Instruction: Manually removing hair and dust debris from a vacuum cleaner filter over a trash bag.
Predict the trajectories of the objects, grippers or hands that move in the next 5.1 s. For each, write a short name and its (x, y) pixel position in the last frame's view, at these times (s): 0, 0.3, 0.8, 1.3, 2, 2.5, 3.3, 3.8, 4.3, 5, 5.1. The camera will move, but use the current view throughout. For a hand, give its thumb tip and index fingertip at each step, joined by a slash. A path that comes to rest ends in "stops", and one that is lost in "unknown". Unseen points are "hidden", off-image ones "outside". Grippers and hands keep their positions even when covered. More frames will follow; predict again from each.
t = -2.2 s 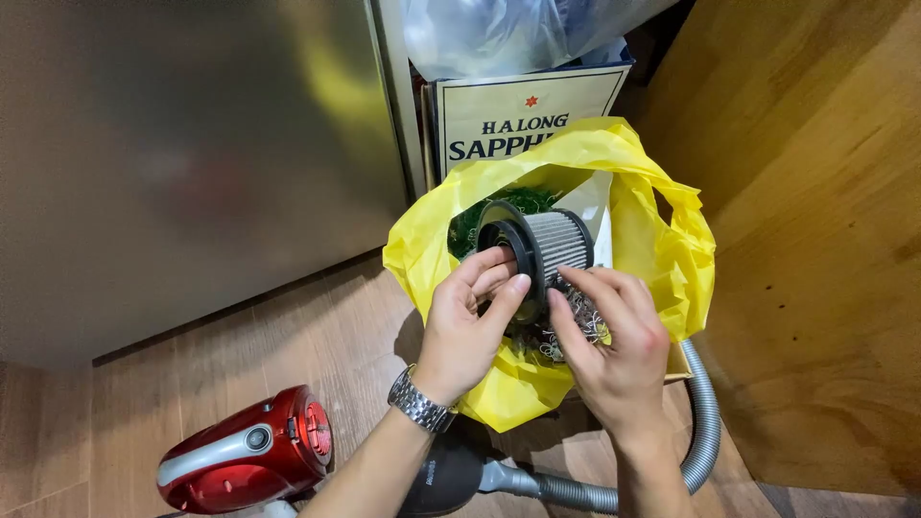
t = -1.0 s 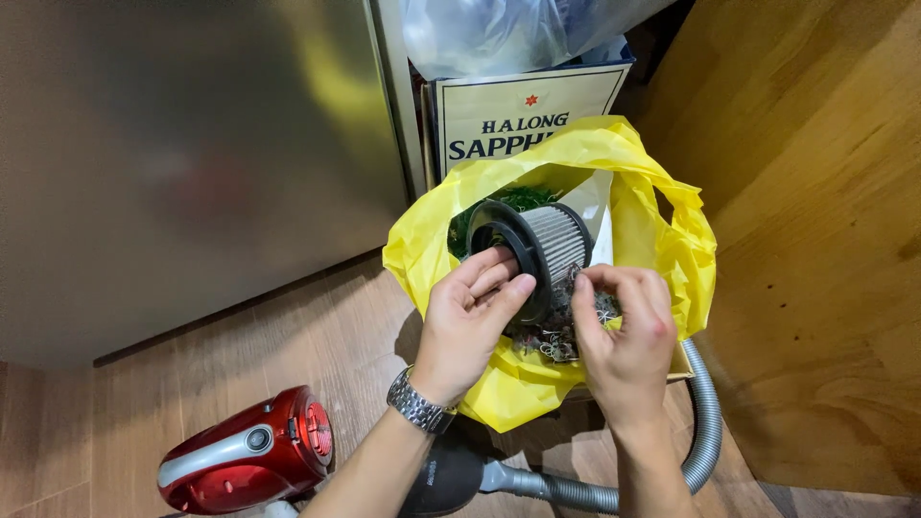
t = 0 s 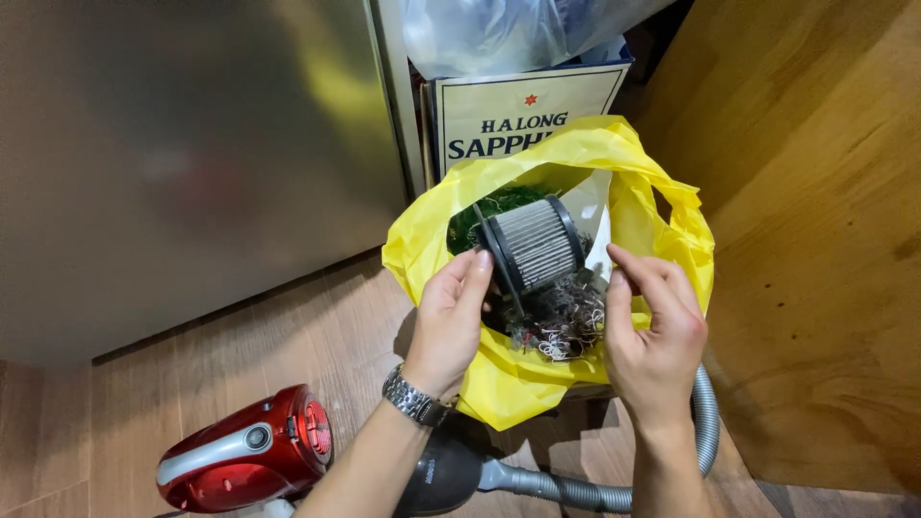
cylindrical pleated vacuum filter: (530, 248) (542, 253) (550, 256) (550, 251) (549, 237) stops
thin toothpick: (609, 259) (600, 262) (587, 266) (574, 270) (568, 271) (550, 279) (561, 277) (554, 280) (560, 284) (564, 281) (561, 276)
left hand: (478, 265)/(496, 255) (526, 284)/(516, 248) (546, 303)/(527, 259) (534, 296)/(524, 250) (520, 292)/(524, 244) stops
right hand: (618, 274)/(609, 245) (611, 270)/(629, 250) (600, 272)/(608, 259) (573, 283)/(581, 271) (571, 284)/(580, 280) (555, 289)/(564, 285) (575, 283)/(587, 282) (565, 283)/(578, 284) (577, 284)/(589, 284) stops

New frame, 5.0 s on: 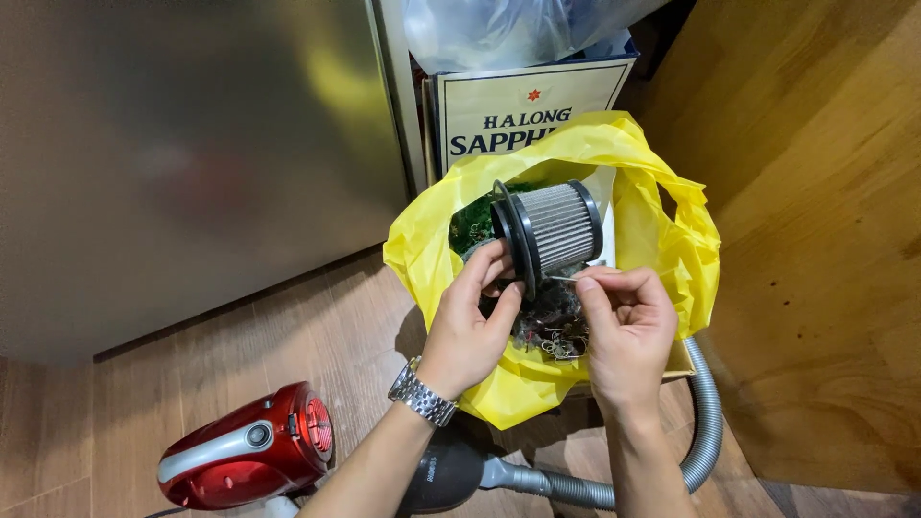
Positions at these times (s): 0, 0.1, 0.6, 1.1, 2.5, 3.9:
cylindrical pleated vacuum filter: (550, 229) (550, 229) (552, 233) (551, 242) (551, 249) (554, 232)
thin toothpick: (566, 279) (563, 274) (564, 283) (603, 268) (588, 272) (555, 281)
right hand: (582, 283)/(595, 285) (580, 281)/(592, 284) (576, 287)/(591, 289) (615, 273)/(631, 278) (590, 279)/(601, 280) (565, 287)/(576, 288)

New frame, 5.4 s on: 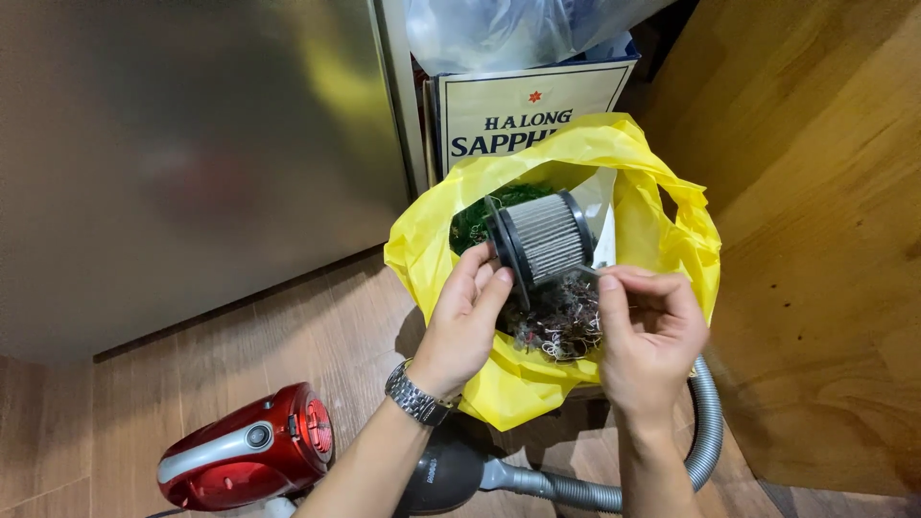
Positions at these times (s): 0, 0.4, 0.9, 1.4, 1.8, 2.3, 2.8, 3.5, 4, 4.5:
cylindrical pleated vacuum filter: (540, 242) (549, 252) (551, 250) (548, 236) (550, 230) stops
thin toothpick: (591, 270) (600, 263) (585, 268) (554, 276) (550, 276) (554, 280) stops
left hand: (510, 274)/(514, 239) (521, 279)/(520, 247) (530, 284)/(523, 245) (521, 281)/(523, 237) stops
right hand: (605, 280)/(620, 282) (606, 273)/(619, 276) (586, 278)/(595, 278) (561, 287)/(569, 286) (556, 287)/(566, 286) (567, 286)/(578, 287) (566, 282)/(578, 281) stops

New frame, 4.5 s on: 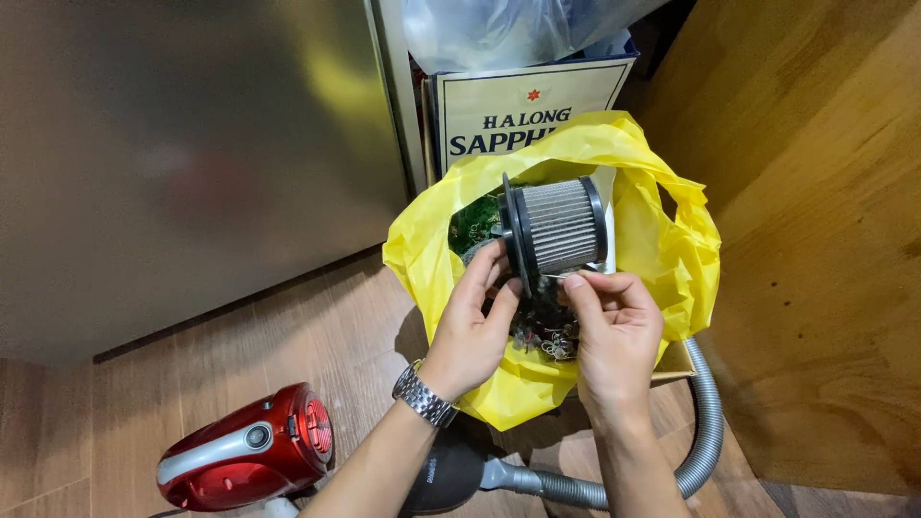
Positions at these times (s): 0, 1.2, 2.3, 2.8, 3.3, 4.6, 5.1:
cylindrical pleated vacuum filter: (554, 227) (554, 234) (546, 250) (549, 248) (549, 242) (555, 235) (554, 230)
thin toothpick: (560, 278) hidden (609, 251) (588, 258) (602, 258) (571, 272) (559, 278)
left hand: (517, 284)/(523, 235) (536, 289)/(531, 243) (538, 291)/(520, 249) (547, 297)/(528, 253) (540, 296)/(527, 248) (523, 300)/(524, 246) (522, 292)/(527, 238)
right hand: (570, 280)/(583, 277) (565, 278)/(563, 266) (621, 265)/(631, 249) (590, 275)/(599, 262) (609, 270)/(620, 261) (581, 289)/(588, 276) (574, 280)/(583, 272)

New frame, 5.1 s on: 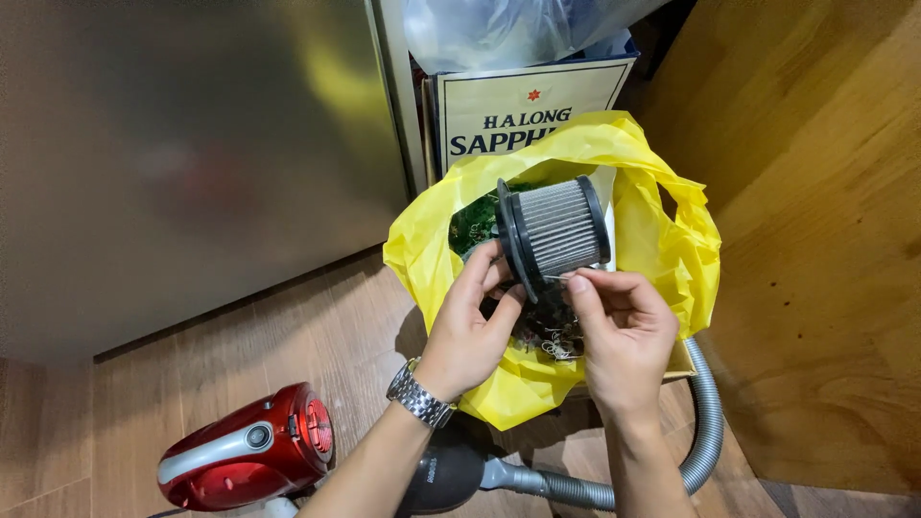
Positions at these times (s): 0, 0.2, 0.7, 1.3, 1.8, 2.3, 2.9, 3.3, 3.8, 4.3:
cylindrical pleated vacuum filter: (554, 230) (555, 232) (556, 232) (551, 243) (554, 250) (552, 247) (554, 239) (547, 229) (551, 225) (556, 227)
thin toothpick: (560, 278) (563, 278) (563, 281) (609, 265) (594, 266) (569, 274) (580, 272) (563, 279) stops
right hand: (574, 280)/(583, 272) (573, 280)/(584, 271) (582, 282)/(591, 271) (625, 274)/(643, 266) (594, 275)/(605, 266) (566, 287)/(577, 280) (586, 293)/(597, 281) (571, 303)/(579, 289) (576, 304)/(586, 291) (579, 286)/(587, 277)

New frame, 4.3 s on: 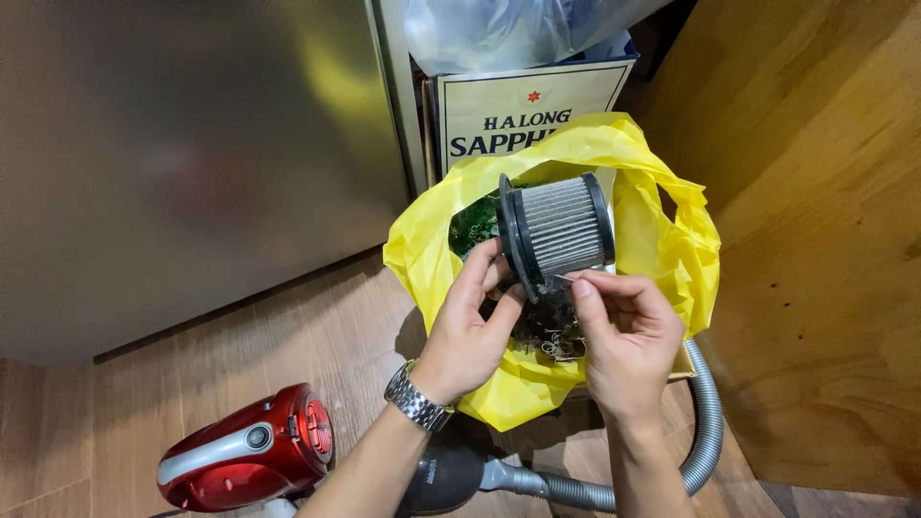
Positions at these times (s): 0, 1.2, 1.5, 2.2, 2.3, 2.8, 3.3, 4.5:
cylindrical pleated vacuum filter: (555, 229) (558, 230) (553, 237) (555, 255) (553, 255) (553, 252) (552, 249) (558, 238)
thin toothpick: (564, 279) (562, 281) (566, 282) (605, 262) (594, 266) (592, 269) (562, 280) (562, 278)
left hand: (522, 292)/(524, 237) (520, 292)/(527, 243) (522, 290)/(523, 243) (534, 291)/(522, 249) (533, 292)/(521, 251) (533, 288)/(521, 250) (529, 295)/(527, 257) (522, 291)/(526, 243)
right hand: (579, 287)/(587, 278) (577, 283)/(587, 275) (578, 286)/(587, 276) (611, 270)/(617, 256) (592, 277)/(600, 264) (594, 280)/(601, 267) (567, 302)/(571, 277) (573, 285)/(584, 273)

